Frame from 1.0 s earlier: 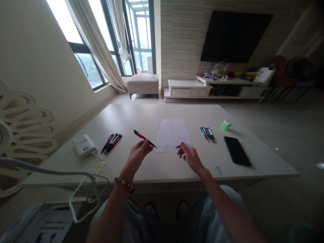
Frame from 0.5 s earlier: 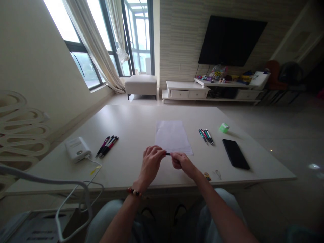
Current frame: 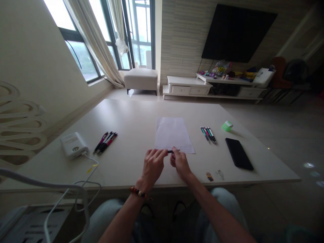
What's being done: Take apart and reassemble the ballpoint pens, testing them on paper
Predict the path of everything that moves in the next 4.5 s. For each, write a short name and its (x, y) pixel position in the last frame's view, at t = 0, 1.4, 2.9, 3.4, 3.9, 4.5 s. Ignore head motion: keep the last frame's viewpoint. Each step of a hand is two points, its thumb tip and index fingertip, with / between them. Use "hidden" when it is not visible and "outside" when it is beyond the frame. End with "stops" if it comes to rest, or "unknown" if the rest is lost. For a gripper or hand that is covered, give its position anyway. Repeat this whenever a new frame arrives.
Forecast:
red ballpoint pen barrel: (165, 152) (163, 153) (164, 159) hidden hidden hidden
black grip tip of red pen: (170, 152) (167, 153) (167, 154) (175, 156) (182, 155) (183, 165)
left hand: (166, 155)/(169, 153) (164, 155)/(166, 154) (168, 156)/(169, 161) (172, 160)/(173, 164) (168, 164)/(167, 167) (169, 164)/(169, 167)
right hand: (173, 146)/(176, 158) (168, 152)/(168, 152) (168, 151)/(169, 145) (174, 150)/(171, 141) (179, 151)/(180, 147) (173, 150)/(171, 152)

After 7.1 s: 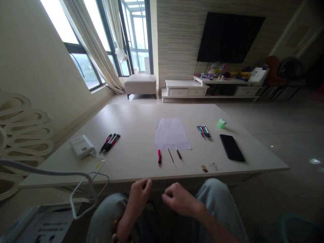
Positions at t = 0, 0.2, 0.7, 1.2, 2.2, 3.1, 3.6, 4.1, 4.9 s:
thin ink refill: (171, 156) (171, 156) (171, 156) (168, 152) (164, 149) (151, 147) (149, 148) (158, 151) (159, 153)
left hand: (152, 180)/(150, 193) (160, 208)/(161, 218) (162, 158)/(158, 159) (159, 157)/(158, 158) (161, 158)/(162, 157) (150, 154)/(153, 153) (148, 154)/(151, 156) (154, 157)/(157, 159) (155, 158)/(158, 161)
right hand: (165, 197)/(169, 206) (165, 236)/(165, 230) (173, 160)/(176, 160) (169, 157)/(170, 156) (167, 144)/(166, 147) (160, 156)/(159, 156) (161, 157)/(161, 156) (166, 147)/(164, 146) (165, 149)/(163, 146)

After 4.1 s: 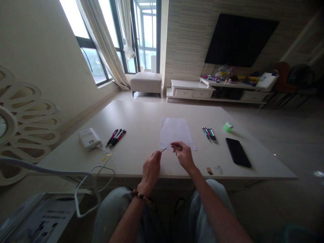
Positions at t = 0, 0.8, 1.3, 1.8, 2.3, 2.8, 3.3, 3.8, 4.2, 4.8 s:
red ballpoint pen barrel: hidden hidden hidden hidden hidden (158, 154) (162, 155) (167, 150) (166, 147) (171, 144)
black grip tip of red pen: (184, 155) (184, 155) (184, 155) (181, 152) (172, 147) (163, 150) (168, 153) (171, 148) (170, 146) (173, 142)
left hand: (160, 154)/(162, 157) (161, 156)/(163, 159) (161, 156)/(163, 157) (162, 157)/(164, 159) (161, 158)/(164, 160) (159, 157)/(161, 156) (164, 158)/(165, 155) (167, 154)/(169, 152) (167, 151)/(169, 150) (173, 146)/(175, 149)
right hand: (173, 146)/(171, 145) (171, 148)/(170, 145) (177, 147)/(179, 146) (180, 147)/(180, 145) (176, 141)/(177, 140) (167, 145)/(167, 145) (172, 148)/(175, 154) (176, 142)/(176, 151) (173, 139)/(175, 147) (175, 136)/(176, 139)

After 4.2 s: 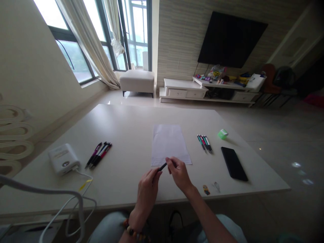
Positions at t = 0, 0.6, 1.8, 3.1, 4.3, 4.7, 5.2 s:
red ballpoint pen barrel: (158, 170) (164, 167) (171, 170) (170, 168) (169, 168) (167, 168) (165, 167)
black grip tip of red pen: (163, 166) (167, 162) (172, 162) (172, 161) (170, 162) (169, 163) (166, 164)
left hand: (159, 173)/(162, 170) (167, 167)/(169, 168) (172, 168)/(171, 180) (172, 167)/(176, 174) (173, 167)/(173, 168) (171, 166)/(172, 168) (169, 167)/(168, 167)
right hand: (167, 159)/(169, 168) (169, 155)/(169, 158) (174, 151)/(170, 157) (174, 151)/(169, 155) (171, 154)/(167, 155) (170, 154)/(164, 158) (167, 154)/(162, 159)

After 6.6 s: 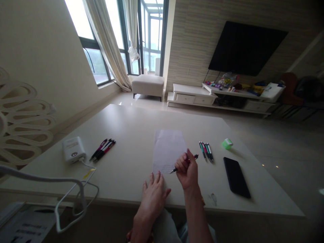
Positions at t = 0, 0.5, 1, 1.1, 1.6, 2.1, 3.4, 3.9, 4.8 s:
red ballpoint pen barrel: (188, 160) (169, 158) (173, 160) (172, 161) (170, 161) (175, 161) (212, 150) stops
black grip tip of red pen: (175, 169) (159, 165) (161, 163) (161, 164) (159, 165) (162, 162) hidden hidden (214, 158)
silver ballpoint pen barrel: (106, 145) (106, 145) (106, 145) (106, 145) (106, 145) (106, 145) (106, 145) (106, 145) (159, 160)
left hand: (167, 189)/(163, 175) (167, 190)/(163, 177) (163, 192)/(164, 176) (163, 192)/(164, 176) (162, 194)/(164, 178) (164, 192)/(161, 176) (142, 171)/(144, 165) (104, 154)/(102, 154) (167, 163)/(167, 162)
right hand: (189, 151)/(185, 160) (164, 151)/(160, 157) (163, 158)/(161, 159) (163, 160)/(161, 161) (161, 161)/(160, 165) (165, 159)/(162, 159) (215, 157)/(214, 153) (210, 155)/(206, 150) (174, 158)/(174, 167)

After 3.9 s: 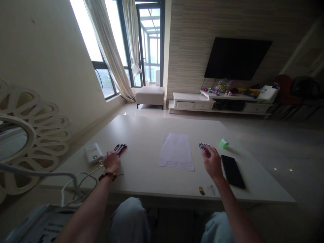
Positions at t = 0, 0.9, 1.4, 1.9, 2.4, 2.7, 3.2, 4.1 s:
silver ballpoint pen barrel: (119, 149) (164, 159) (172, 166) (166, 168) (164, 169) (164, 171) stops
black grip tip of silver pen: hidden (174, 157) (176, 163) (170, 162) (168, 162) (168, 164) (170, 163) (171, 164)
left hand: (119, 155)/(117, 156) (170, 158)/(170, 158) (170, 164)/(173, 164) (167, 161)/(167, 168) (163, 162)/(165, 166) (163, 164)/(165, 167) (164, 164)/(168, 166) (168, 165)/(169, 167)
right hand: (204, 150)/(201, 147) (176, 154)/(176, 162) (177, 158)/(179, 169) (172, 158)/(173, 169) (170, 160)/(170, 166) (171, 162)/(170, 167) (172, 161)/(172, 164) (174, 161)/(174, 164)

